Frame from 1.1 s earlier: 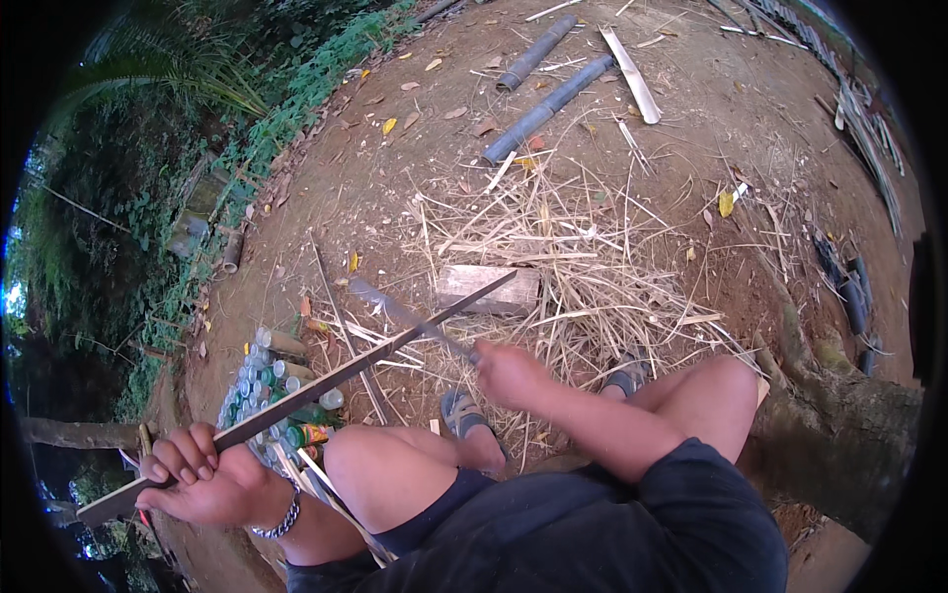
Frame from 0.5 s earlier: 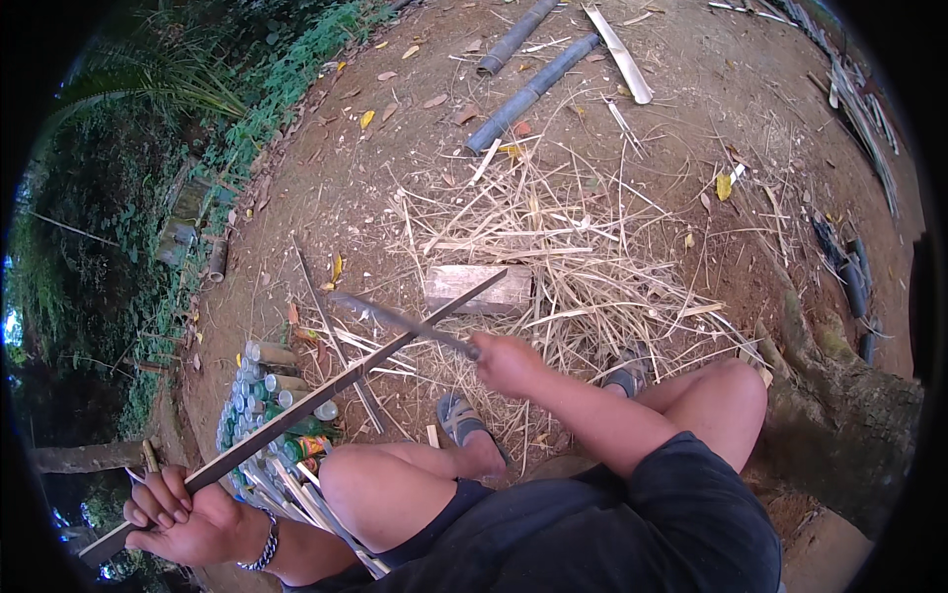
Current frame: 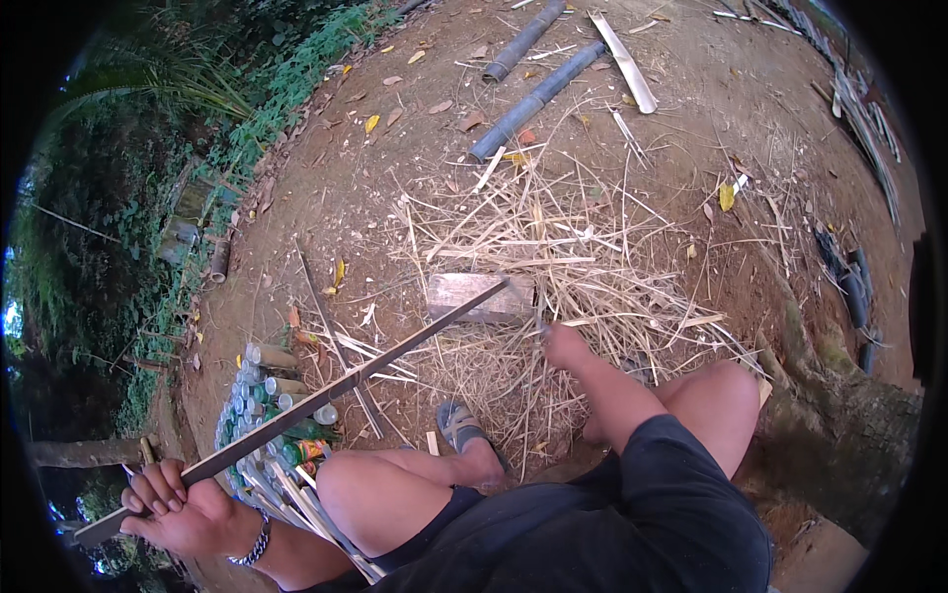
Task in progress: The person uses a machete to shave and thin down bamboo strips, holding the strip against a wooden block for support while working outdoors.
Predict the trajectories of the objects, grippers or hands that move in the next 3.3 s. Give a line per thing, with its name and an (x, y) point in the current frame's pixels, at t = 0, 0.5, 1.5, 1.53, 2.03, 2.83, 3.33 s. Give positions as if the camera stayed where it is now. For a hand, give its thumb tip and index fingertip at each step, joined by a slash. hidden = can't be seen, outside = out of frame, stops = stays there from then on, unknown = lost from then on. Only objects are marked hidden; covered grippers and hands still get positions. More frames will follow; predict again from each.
long bamboo strip: (311, 405) (292, 417) (306, 408) (306, 406) (312, 392) (306, 385) (331, 359)
machete with orange handle: (541, 314) (473, 337) (453, 328) (480, 319) (490, 306) (519, 302) (538, 281)
left hand: (122, 529)/(144, 510) (132, 529)/(138, 496) (131, 524)/(147, 499) (130, 523)/(146, 498) (121, 500)/(143, 480) (126, 480)/(143, 462) (155, 485)/(170, 476)
right hand: (540, 342)/(542, 336) (478, 377)/(481, 362) (497, 375)/(496, 362) (513, 367)/(512, 355) (520, 346)/(521, 339) (536, 338)/(540, 329) (512, 310)/(517, 302)

